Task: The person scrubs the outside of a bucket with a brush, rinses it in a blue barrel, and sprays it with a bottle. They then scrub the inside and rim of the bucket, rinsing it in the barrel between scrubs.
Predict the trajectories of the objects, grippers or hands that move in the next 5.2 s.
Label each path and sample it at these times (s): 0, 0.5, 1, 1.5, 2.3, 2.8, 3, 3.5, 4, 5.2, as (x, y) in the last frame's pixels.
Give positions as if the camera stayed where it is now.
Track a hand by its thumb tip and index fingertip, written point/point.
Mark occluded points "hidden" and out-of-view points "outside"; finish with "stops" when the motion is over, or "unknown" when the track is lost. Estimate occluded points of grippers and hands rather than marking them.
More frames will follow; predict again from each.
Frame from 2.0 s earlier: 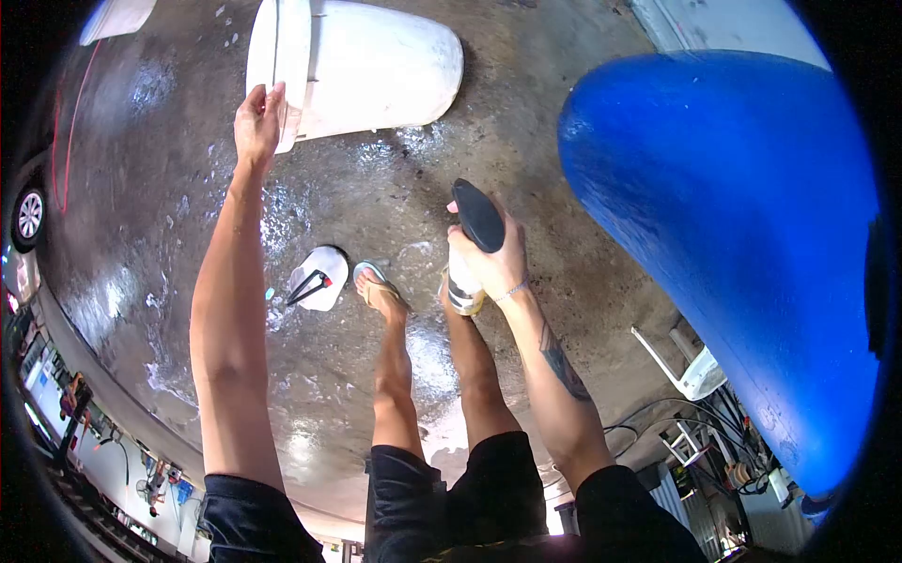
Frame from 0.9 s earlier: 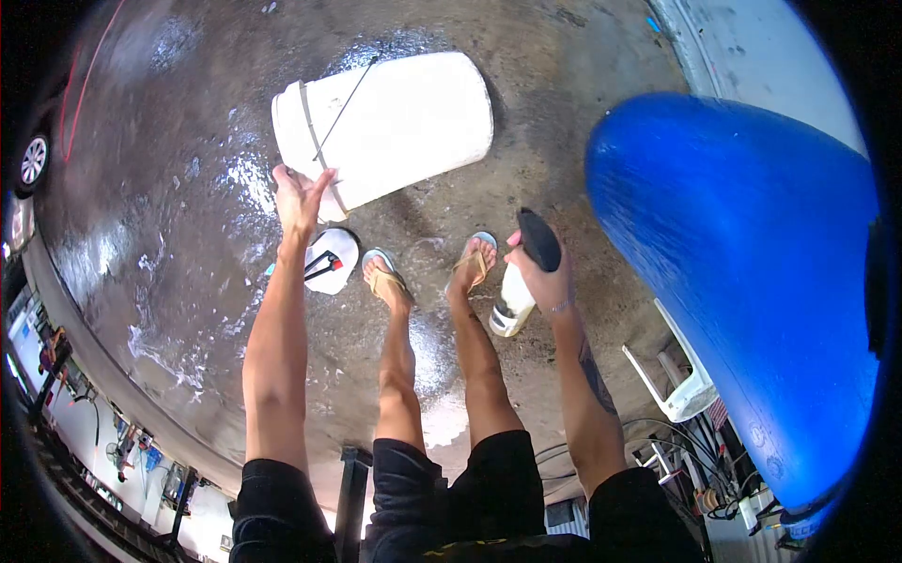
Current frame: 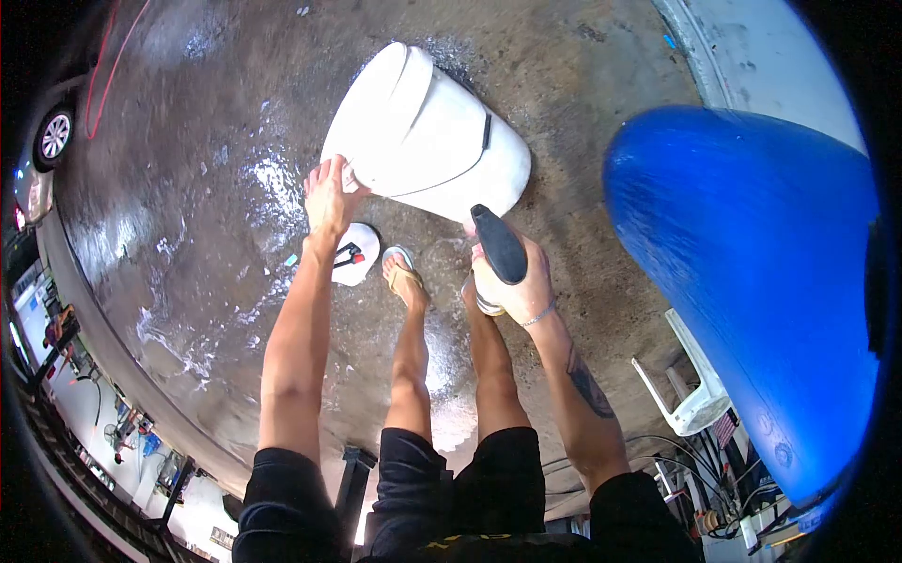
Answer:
large white bucket: (426, 135) (413, 146) (415, 153) (436, 112) (439, 141) stops
spray bottle with black trigger head: (495, 265) (511, 280) (515, 290) (546, 320) hidden hidden hidden hidden hidden hidden
pair of red and blue detailing brushes: (350, 262) (350, 262) (350, 262) (350, 262) (350, 262) (350, 262) (350, 262) (350, 262) (350, 262) (324, 237)
left hand: (369, 187)/(344, 157) (367, 185)/(345, 149) (391, 177)/(380, 148) (415, 198)/(411, 175) unknown
right hand: (476, 254)/(478, 225) (490, 254)/(497, 242) (493, 281)/(500, 259) (537, 306)/(541, 290) unknown

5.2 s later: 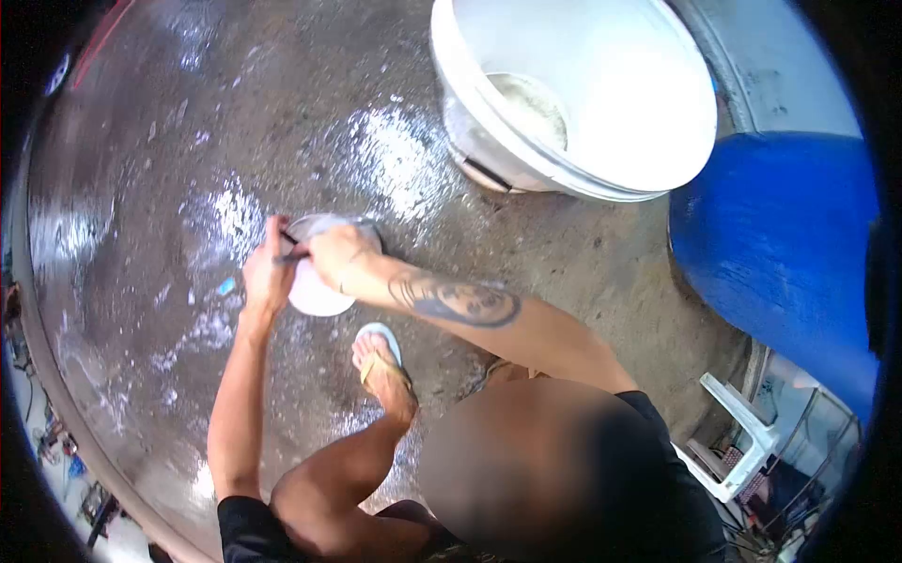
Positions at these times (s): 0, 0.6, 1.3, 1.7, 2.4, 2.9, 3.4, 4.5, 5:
large white bucket: (568, 96) (572, 78) (632, 210) (620, 208) (715, 182) (743, 226) (743, 206) (715, 198) (657, 177)
black scrub brush: (296, 255) (792, 259) (580, 196) (587, 182) (635, 273) (622, 247) (619, 236) (594, 240) (625, 254)
pair of red and blue detailing brushes: (289, 236) (330, 250) stops
left hand: (299, 245)/(282, 218) outside (708, 154)/(732, 135) (696, 156)/(704, 127) (803, 138)/(848, 155) unknown
right hand: (314, 258)/(312, 250) (764, 267)/(775, 233) (584, 221)/(589, 192) (592, 202)/(608, 176) (600, 363)/(640, 314) (544, 510)/(541, 497) (626, 274)/(622, 264) (599, 278)/(602, 276) unknown

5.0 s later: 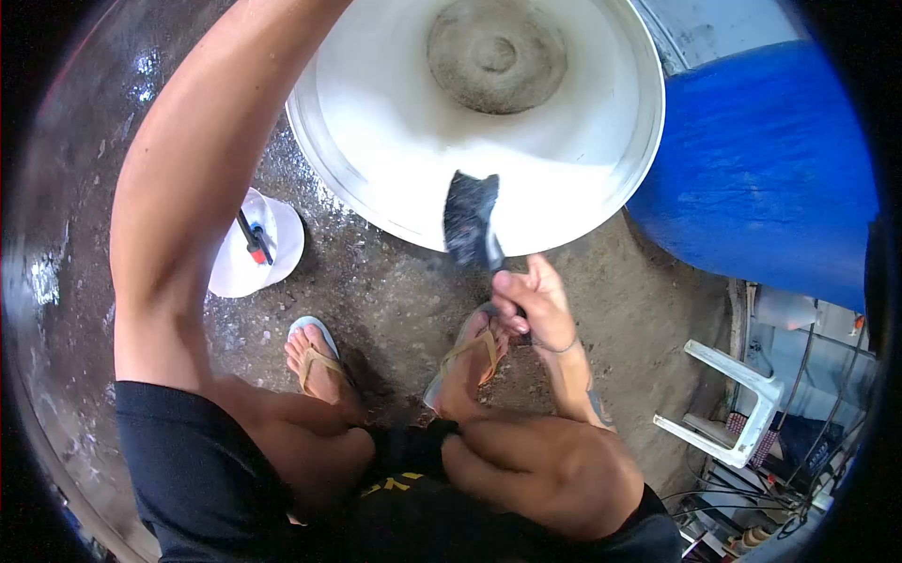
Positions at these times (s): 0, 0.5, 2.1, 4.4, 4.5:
large white bucket: (563, 59) (495, 64) hidden hidden hidden
black scrub brush: (554, 165) (595, 176) hidden (245, 263) (245, 263)

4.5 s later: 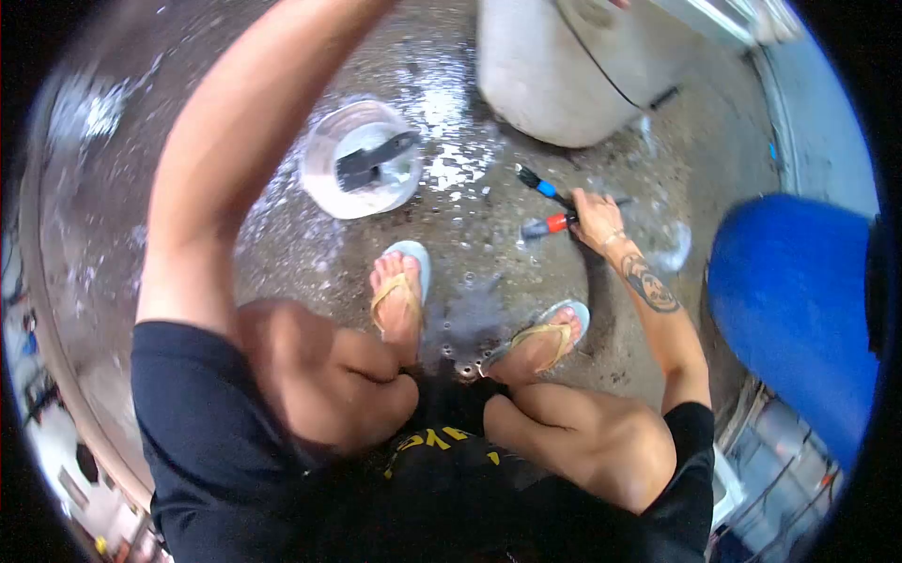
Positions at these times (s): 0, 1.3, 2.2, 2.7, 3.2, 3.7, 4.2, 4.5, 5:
large white bucket: hidden (661, 69) (643, 10) (552, 1) outside outside outside outside (661, 43)
black scrub brush: (374, 160) (374, 160) (660, 271) (679, 263) (675, 261) (667, 273) (662, 293) (700, 322) (670, 83)
small translucent white pail: (361, 160) (655, 247) (685, 289) stops

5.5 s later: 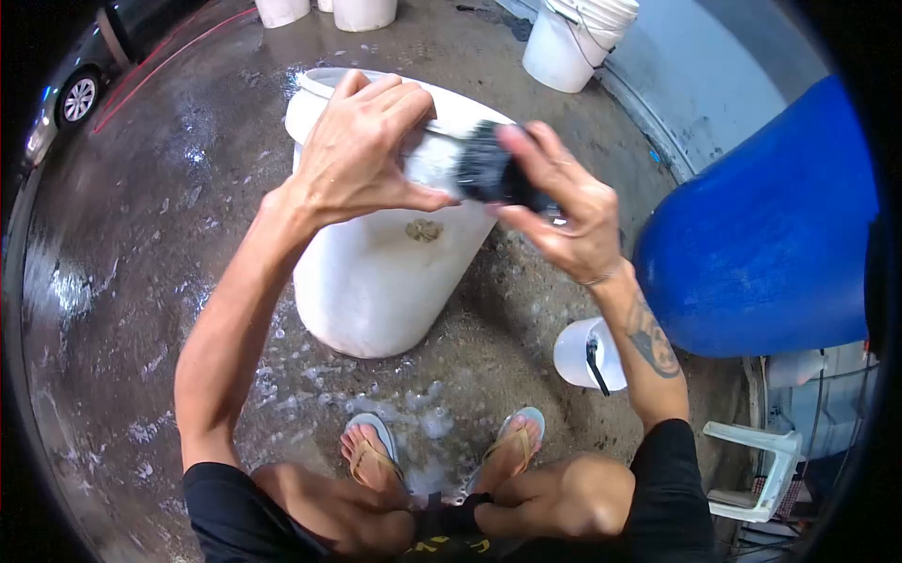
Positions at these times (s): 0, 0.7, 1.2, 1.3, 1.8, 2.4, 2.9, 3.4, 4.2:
large white bucket: (392, 225) (394, 216) (402, 213) (400, 211) (424, 211) (408, 205) (420, 202) (454, 277) (461, 253)
black scrub brush: (507, 169) (547, 176) (524, 171) (542, 164) (561, 208) (545, 179) (546, 189) (558, 193) (570, 166)
left hand: (436, 191)/(417, 124) (450, 200)/(407, 130) (451, 171)/(401, 124) (424, 123)/(389, 121) (463, 83)/(437, 99) (441, 88)/(413, 94) (455, 76)/(401, 123) (540, 107)/(486, 128) (540, 89)/(489, 126)
right hand: (495, 208)/(500, 131) (524, 209)/(533, 140) (512, 206)/(523, 133) (520, 197)/(538, 134) (535, 225)/(551, 174) (523, 197)/(561, 132) (530, 206)/(558, 148) (550, 230)/(561, 158) (558, 205)/(565, 149)

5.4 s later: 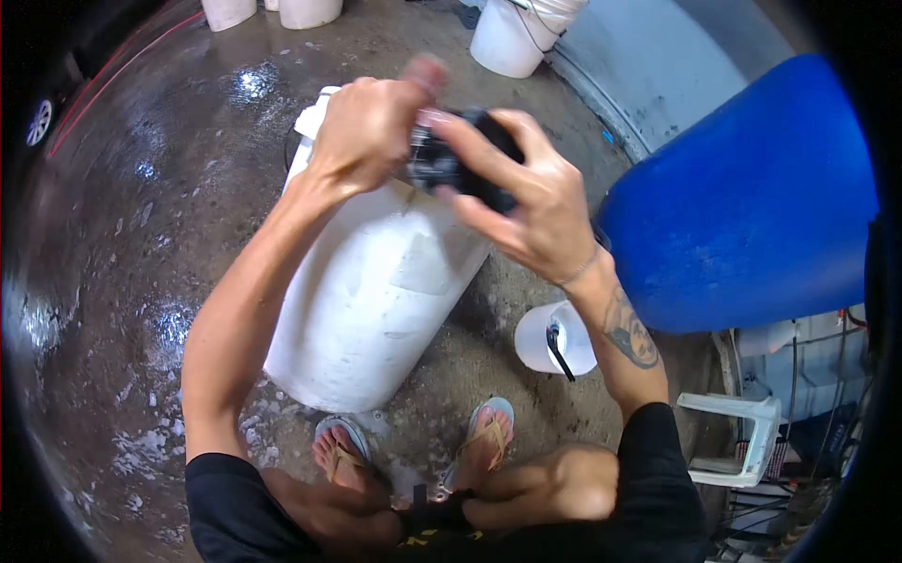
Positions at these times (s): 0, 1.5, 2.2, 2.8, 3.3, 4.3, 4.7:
large white bucket: (374, 260) (346, 263) (354, 259) (360, 256) (338, 253) (301, 256) (352, 306)
black scrub brush: (465, 158) (498, 185) (516, 198) (473, 220) (491, 211) (468, 192) (551, 221)
left hand: (430, 66)/(401, 125) (385, 105)/(329, 153) (413, 113)/(357, 147) (419, 109)/(360, 144) (370, 99)/(334, 126) (360, 103)/(323, 132) (341, 106)/(302, 165)
right hand: (472, 192)/(460, 123) (473, 201)/(473, 141) (491, 212)/(493, 170) (458, 249)/(457, 201) (460, 232)/(463, 192) (447, 212)/(469, 144) (530, 239)/(559, 176)

